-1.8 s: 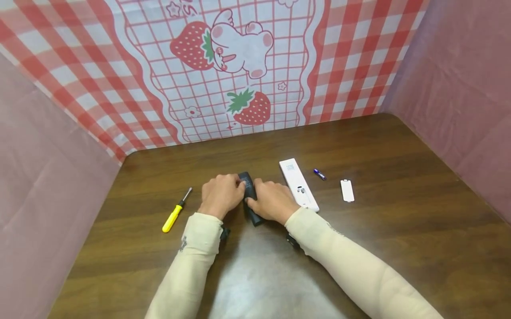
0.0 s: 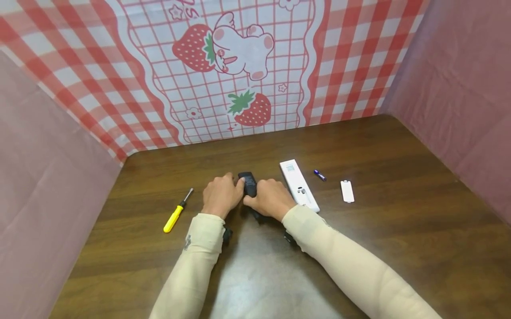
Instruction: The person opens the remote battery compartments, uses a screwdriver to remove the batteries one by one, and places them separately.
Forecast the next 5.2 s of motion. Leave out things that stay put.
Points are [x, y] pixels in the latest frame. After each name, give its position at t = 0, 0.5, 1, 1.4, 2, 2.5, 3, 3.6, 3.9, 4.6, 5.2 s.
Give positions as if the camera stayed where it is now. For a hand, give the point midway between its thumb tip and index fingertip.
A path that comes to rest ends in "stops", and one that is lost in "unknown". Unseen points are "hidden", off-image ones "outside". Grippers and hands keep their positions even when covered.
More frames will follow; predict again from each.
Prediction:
black remote control: [252, 196] [255, 187] [252, 182] [252, 182] [251, 181] [249, 182] [248, 182] [248, 180] [247, 180] [245, 182] [242, 181]
left hand: [244, 180] [250, 175] [254, 170] [254, 168] [253, 162] [253, 162] [249, 159] [247, 156] [248, 156] [243, 157] [240, 155]
right hand: [257, 198] [259, 190] [256, 185] [256, 185] [254, 184] [253, 183] [255, 176] [251, 180] [251, 181] [247, 184] [245, 184]

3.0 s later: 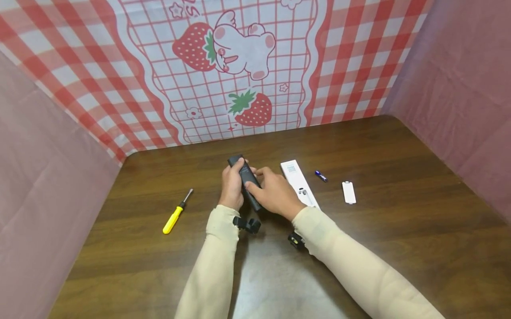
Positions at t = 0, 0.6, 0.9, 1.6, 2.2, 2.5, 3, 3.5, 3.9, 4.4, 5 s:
left hand: [250, 159] [248, 156] [248, 157] [244, 158] [240, 156] [241, 156] [240, 156] [242, 156] [242, 157] [242, 157] [247, 156]
right hand: [256, 177] [251, 181] [251, 182] [247, 185] [245, 184] [245, 185] [246, 185] [248, 185] [247, 187] [247, 189] [249, 184]

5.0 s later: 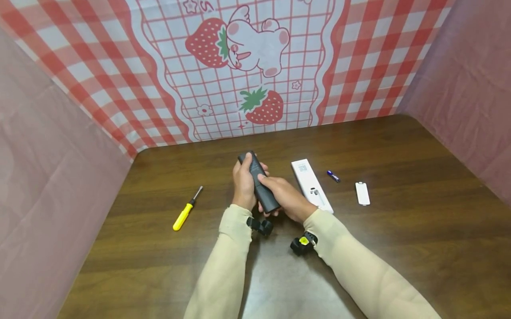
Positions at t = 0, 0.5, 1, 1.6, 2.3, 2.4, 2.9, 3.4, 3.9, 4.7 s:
black remote control: [259, 182] [258, 182] [258, 183] [257, 183] [253, 182] [253, 182] [252, 183] [251, 184] [248, 180] [249, 179]
left hand: [258, 154] [258, 154] [258, 154] [256, 156] [252, 155] [253, 155] [250, 155] [248, 155] [244, 154] [241, 155]

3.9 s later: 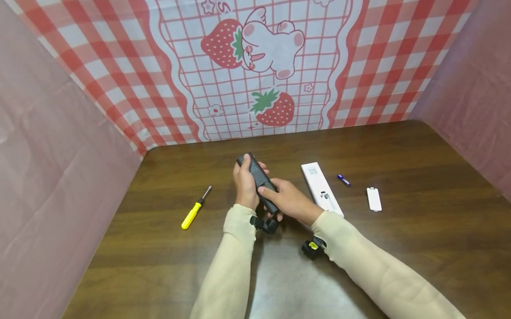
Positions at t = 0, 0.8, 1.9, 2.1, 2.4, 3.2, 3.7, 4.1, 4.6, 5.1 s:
black battery cover: [269, 198] [270, 194] [270, 194] [270, 194] [272, 195] [274, 197] [281, 197] [284, 200] [290, 206] [291, 214]
right hand: [265, 191] [266, 193] [268, 195] [269, 196] [270, 197] [273, 198] [280, 197] [284, 199] [290, 204] [294, 215]

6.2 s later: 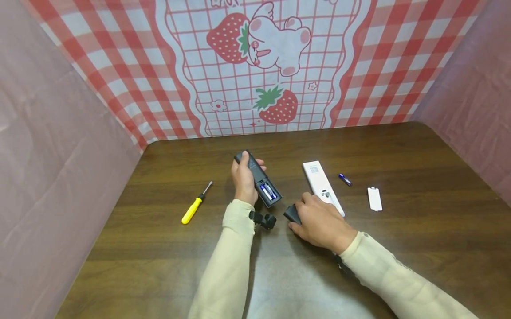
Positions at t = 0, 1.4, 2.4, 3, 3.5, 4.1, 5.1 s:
black remote control: [258, 179] [260, 180] [263, 181] [267, 183] [272, 184] [274, 184] [277, 184]
left hand: [253, 152] [257, 153] [262, 154] [269, 156] [272, 157] [275, 156] [278, 156]
right hand: [299, 217] [291, 195] [289, 186] [283, 177] [279, 173] [277, 173] [275, 175]

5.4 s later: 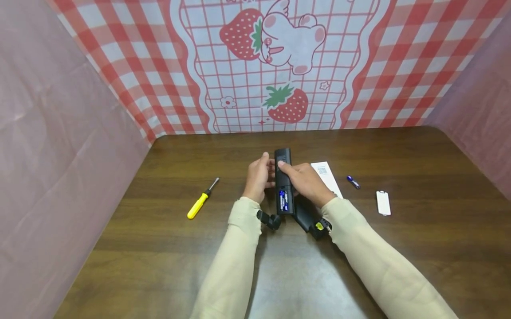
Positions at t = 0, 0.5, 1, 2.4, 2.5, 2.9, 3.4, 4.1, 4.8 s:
yellow-handled screwdriver: [203, 198] [203, 198] [203, 198] [203, 198] [203, 198] [203, 198] [201, 199] [209, 198] [223, 198]
left hand: [277, 157] [279, 160] [268, 168] [217, 192] [216, 194] [212, 199] [205, 201] [217, 199] [234, 197]

